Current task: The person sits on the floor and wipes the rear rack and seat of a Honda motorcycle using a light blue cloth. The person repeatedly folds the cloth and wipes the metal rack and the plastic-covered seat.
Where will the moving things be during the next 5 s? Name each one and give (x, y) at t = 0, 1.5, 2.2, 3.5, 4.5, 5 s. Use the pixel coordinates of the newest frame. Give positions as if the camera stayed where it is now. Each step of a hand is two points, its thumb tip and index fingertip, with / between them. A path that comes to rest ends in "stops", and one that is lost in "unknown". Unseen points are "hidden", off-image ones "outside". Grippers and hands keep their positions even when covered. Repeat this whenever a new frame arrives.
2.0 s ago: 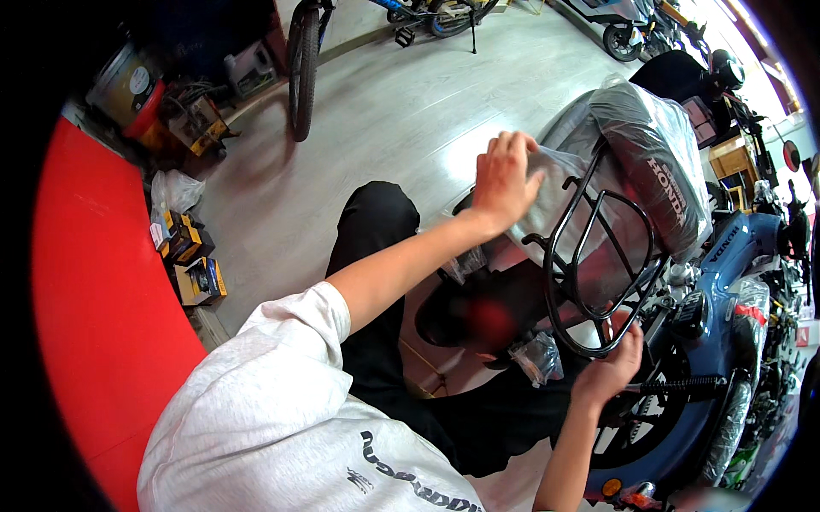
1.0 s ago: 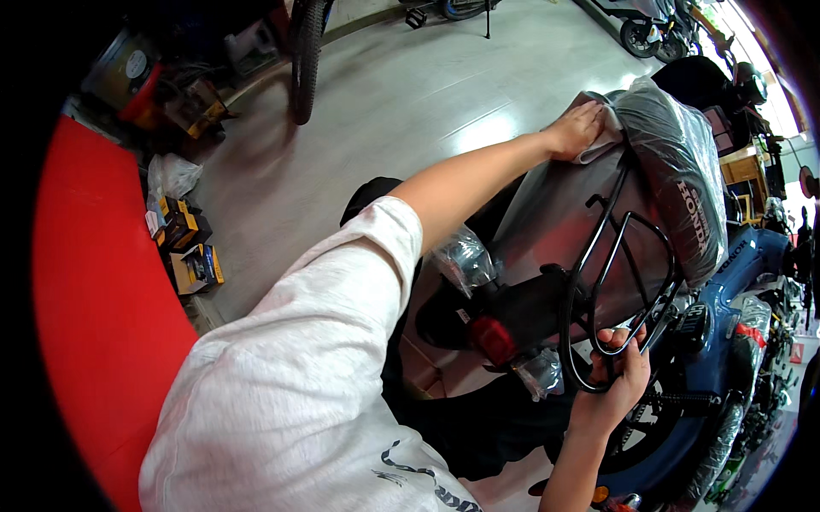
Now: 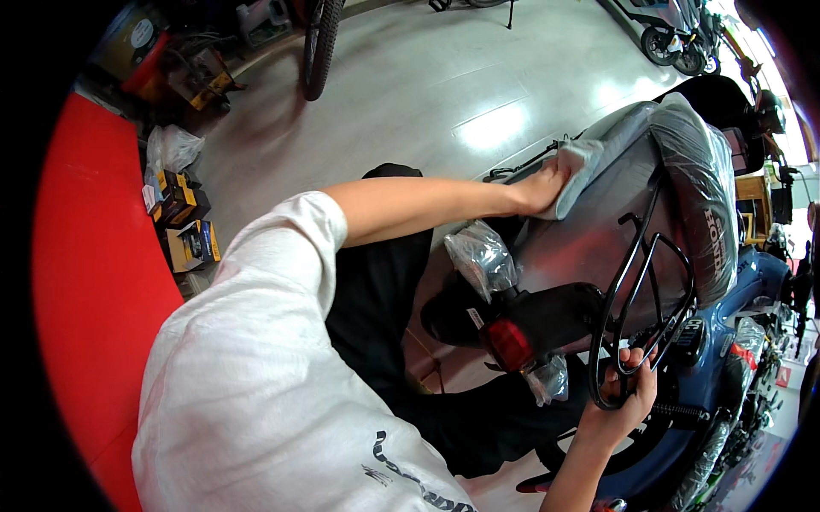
light blue cloth: (574, 173) (579, 224) (544, 322) (634, 305) (663, 285) (617, 316)
left hand: (568, 161)/(570, 157) (579, 269)/(601, 215) (508, 368)/(536, 358) (509, 346)/(552, 322) (498, 350)/(536, 321) (512, 348)/(549, 327)
right hand: (650, 360)/(645, 345) (646, 356)/(648, 333) (563, 364)/(567, 344) (653, 305)/(652, 292) (683, 288)/(695, 279) (586, 326)/(638, 322)

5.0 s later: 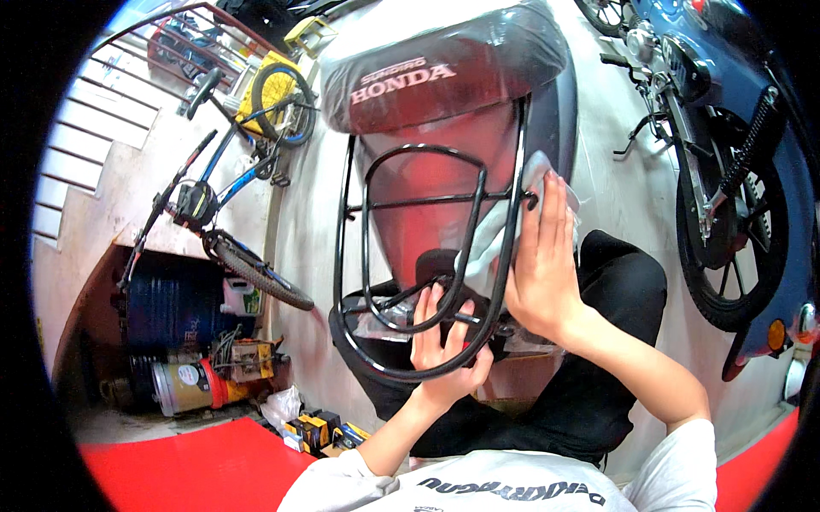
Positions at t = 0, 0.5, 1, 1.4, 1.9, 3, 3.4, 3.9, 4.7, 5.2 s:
light blue cloth: (510, 215) (534, 187) (498, 219) (496, 308) (453, 327) (463, 326) (460, 320) (455, 324) (432, 295) (452, 328)
left hand: (476, 342)/(468, 303) (462, 328)/(454, 298) (452, 327)/(446, 298) (437, 360)/(435, 338) (448, 324)/(480, 317) (439, 326)/(471, 322) (436, 332)/(457, 318) (442, 327)/(476, 314) (440, 327)/(490, 321) (457, 328)/(486, 319)
right hand: (504, 257)/(533, 187) (530, 203)/(544, 146) (490, 260)/(498, 199) (489, 329)/(494, 281) (464, 373)/(431, 339) (452, 364)/(429, 348) (434, 357)/(421, 343) (448, 363)/(428, 347) (413, 333)/(402, 304) (463, 373)/(439, 336)

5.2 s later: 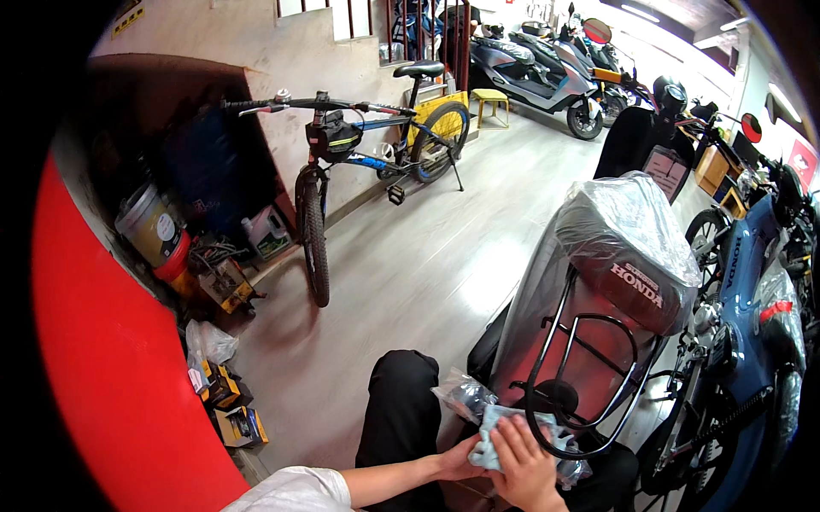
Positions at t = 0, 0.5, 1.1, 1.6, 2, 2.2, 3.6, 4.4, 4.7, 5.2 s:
light blue cloth: (510, 433) (532, 450) (504, 435) (513, 441) (510, 435) (519, 445) (553, 446) (564, 453) (543, 423) (543, 431)
left hand: (481, 432)/(507, 439) (493, 431)/(522, 447) (487, 434)/(512, 436) (497, 424)/(523, 442) (496, 420)/(524, 435) (499, 419)/(529, 442) (547, 412)/(538, 413) (532, 410)/(531, 409) (521, 396)/(530, 412) (526, 378)/(545, 404)
right hand: (490, 468)/(496, 432) (519, 471)/(535, 439) (482, 451)/(491, 420) (494, 460)/(519, 428) (495, 457)/(507, 428) (512, 468)/(515, 441) (545, 453)/(564, 423) (557, 452)/(572, 428) (530, 426)/(548, 409) (539, 430)/(553, 420)

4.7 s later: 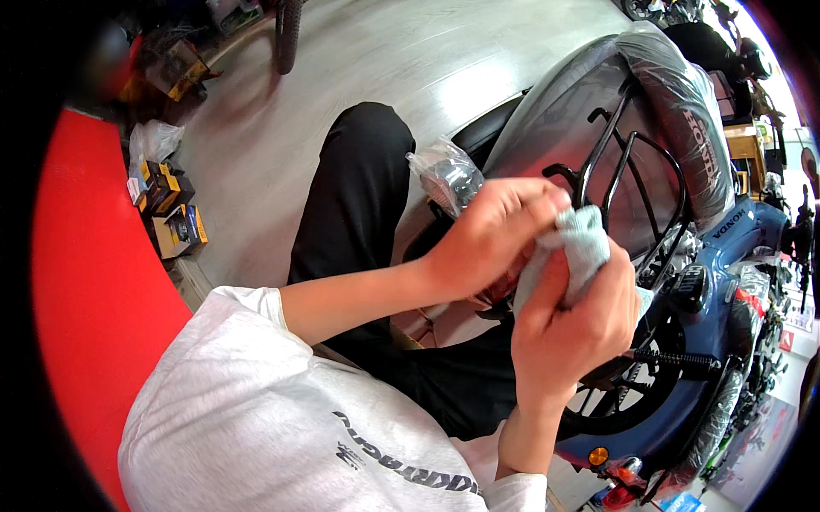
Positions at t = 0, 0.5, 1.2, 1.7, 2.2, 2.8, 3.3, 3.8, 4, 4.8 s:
light blue cloth: (574, 253) (570, 266) (636, 258) (623, 272) (640, 263) (663, 253) (634, 152) (658, 174) (671, 191) (622, 125)
left hand: (563, 197)/(561, 228) (564, 176)/(581, 225) (567, 188)/(583, 227) (565, 184)/(584, 228) (565, 186)/(582, 229) (567, 187)/(585, 231) (561, 186)/(578, 229) (575, 193)/(586, 234) (577, 194)/(590, 235) (569, 189)/(581, 232)
right hand: (555, 251)/(585, 235) (569, 261)/(586, 254) (644, 279)/(653, 261) (603, 279)/(617, 266) (635, 276)/(639, 249) (678, 268)/(669, 252) (636, 138)/(646, 133) (669, 154)/(659, 139) (681, 185)/(669, 174) (625, 137)/(640, 152)

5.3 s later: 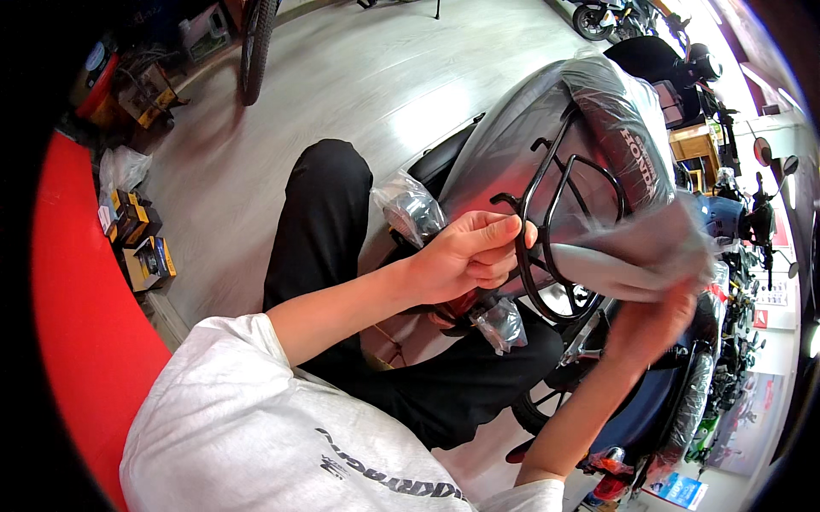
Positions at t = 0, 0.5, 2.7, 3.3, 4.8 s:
light blue cloth: (634, 253) (596, 228) (593, 259) (610, 328) (523, 359)
left hand: (508, 212)/(524, 246) (506, 211)/(520, 244) (504, 210)/(518, 245) (500, 208)/(514, 243) (524, 356)/(526, 331)
right hand: (680, 284)/(680, 261) (593, 237)/(593, 228) (592, 272)/(592, 251) (602, 355)/(624, 331) (553, 376)/(552, 333)

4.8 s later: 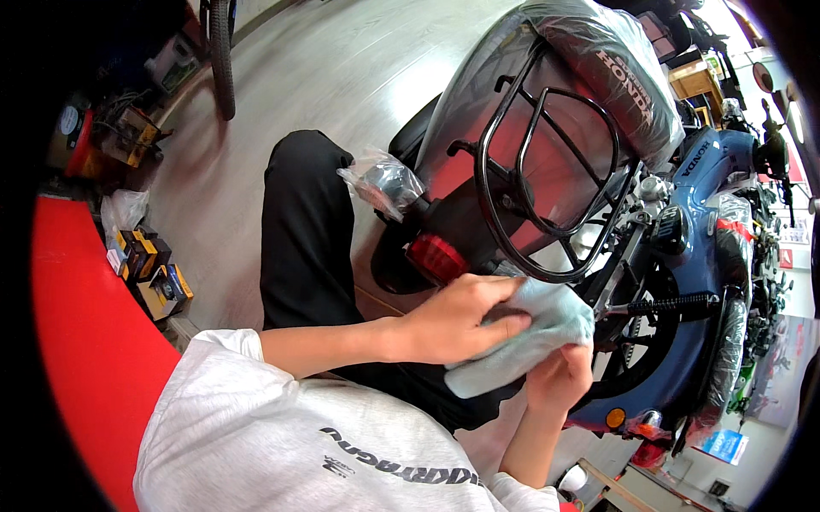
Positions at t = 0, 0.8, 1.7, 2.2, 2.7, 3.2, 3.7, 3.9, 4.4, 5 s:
light blue cloth: (532, 330) (525, 339) (595, 232) (623, 274) (626, 194) (615, 203) (620, 223) (628, 197) (623, 201) (612, 260)
left hand: (529, 328)/(531, 299) (514, 315)/(520, 275) (542, 274)/(549, 273) (539, 287)/(547, 272) (539, 279)/(542, 271) (541, 278)/(542, 271) (541, 291)/(546, 277) (540, 288)/(545, 276) stops
right hand: (567, 347)/(564, 297) (582, 331)/(556, 301) (611, 209)/(609, 220) (664, 270)/(654, 269) (637, 155)/(622, 173) (621, 177)/(604, 184) (652, 222)/(634, 196) (639, 212)/(616, 195) (627, 219)/(598, 204) (650, 271)/(633, 237)

